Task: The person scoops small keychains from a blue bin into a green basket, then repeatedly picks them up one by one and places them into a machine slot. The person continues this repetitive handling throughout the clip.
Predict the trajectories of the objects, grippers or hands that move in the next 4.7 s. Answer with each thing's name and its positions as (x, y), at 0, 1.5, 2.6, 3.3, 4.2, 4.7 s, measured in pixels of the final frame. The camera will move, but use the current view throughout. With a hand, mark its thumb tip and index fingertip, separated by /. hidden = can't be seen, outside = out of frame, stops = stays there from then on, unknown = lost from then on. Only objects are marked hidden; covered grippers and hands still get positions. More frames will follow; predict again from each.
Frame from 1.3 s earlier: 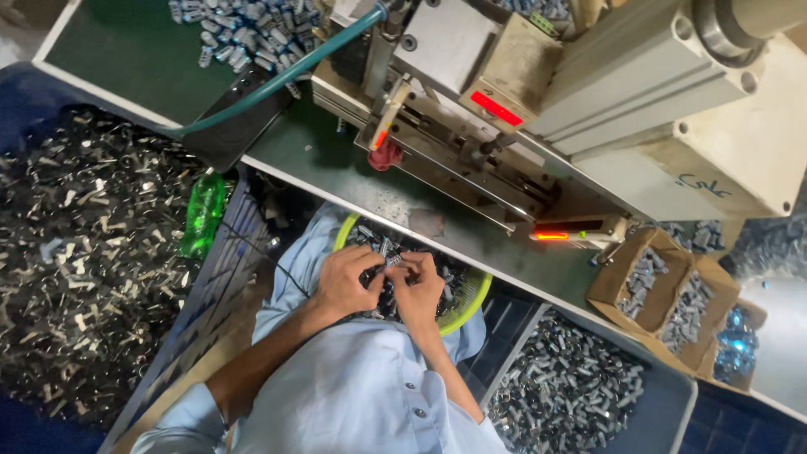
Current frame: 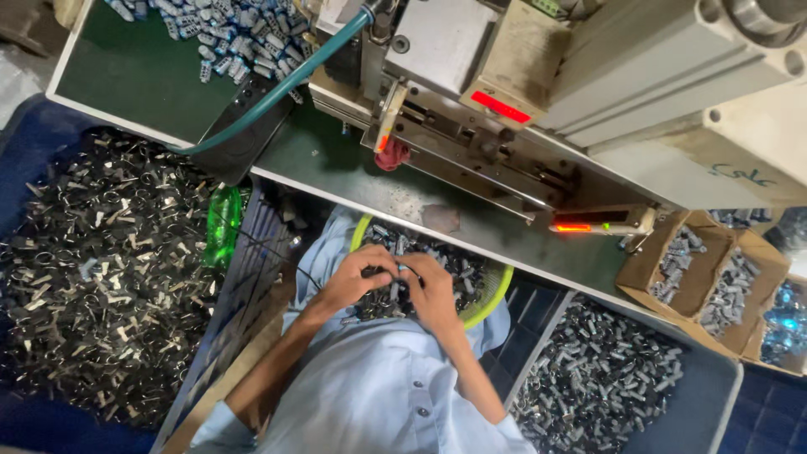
bunch of black metal clips: (373, 270) (371, 260) (380, 262) (362, 245) (357, 253) (385, 261)
left hand: (390, 283)/(393, 277) (375, 262)/(374, 256) (391, 271)/(383, 261) (382, 250)/(379, 246) (375, 264)/(374, 258) (391, 265)/(392, 253)
right hand: (404, 270)/(399, 256) (514, 180)/(524, 171) (409, 274)/(408, 261) unknown

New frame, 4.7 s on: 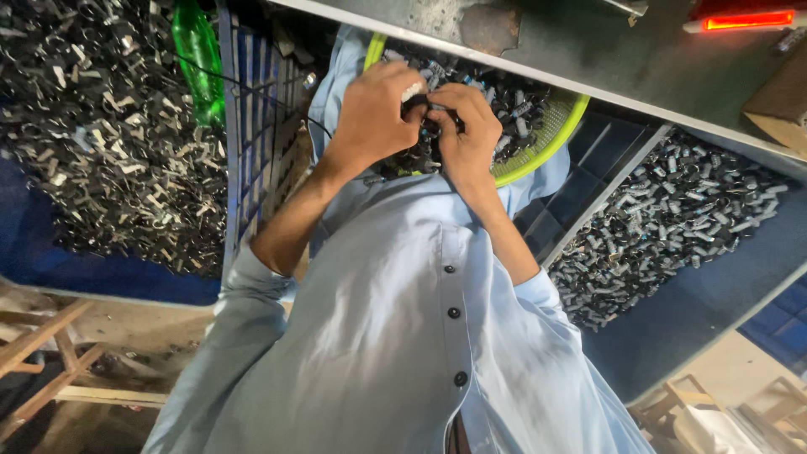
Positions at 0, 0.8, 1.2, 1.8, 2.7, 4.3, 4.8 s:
bunch of black metal clips: (411, 101) (388, 84) (387, 90) (390, 107) (418, 124) (394, 96) (393, 93)
small grey keychain piece: hidden hidden hidden (436, 117) (460, 121) hidden hidden
left hand: (419, 105)/(419, 88) (399, 85)/(401, 86) (395, 89)/(396, 91) (401, 108)/(399, 101) (420, 135)/(424, 110) (407, 94)/(406, 92) (406, 94)/(408, 92)

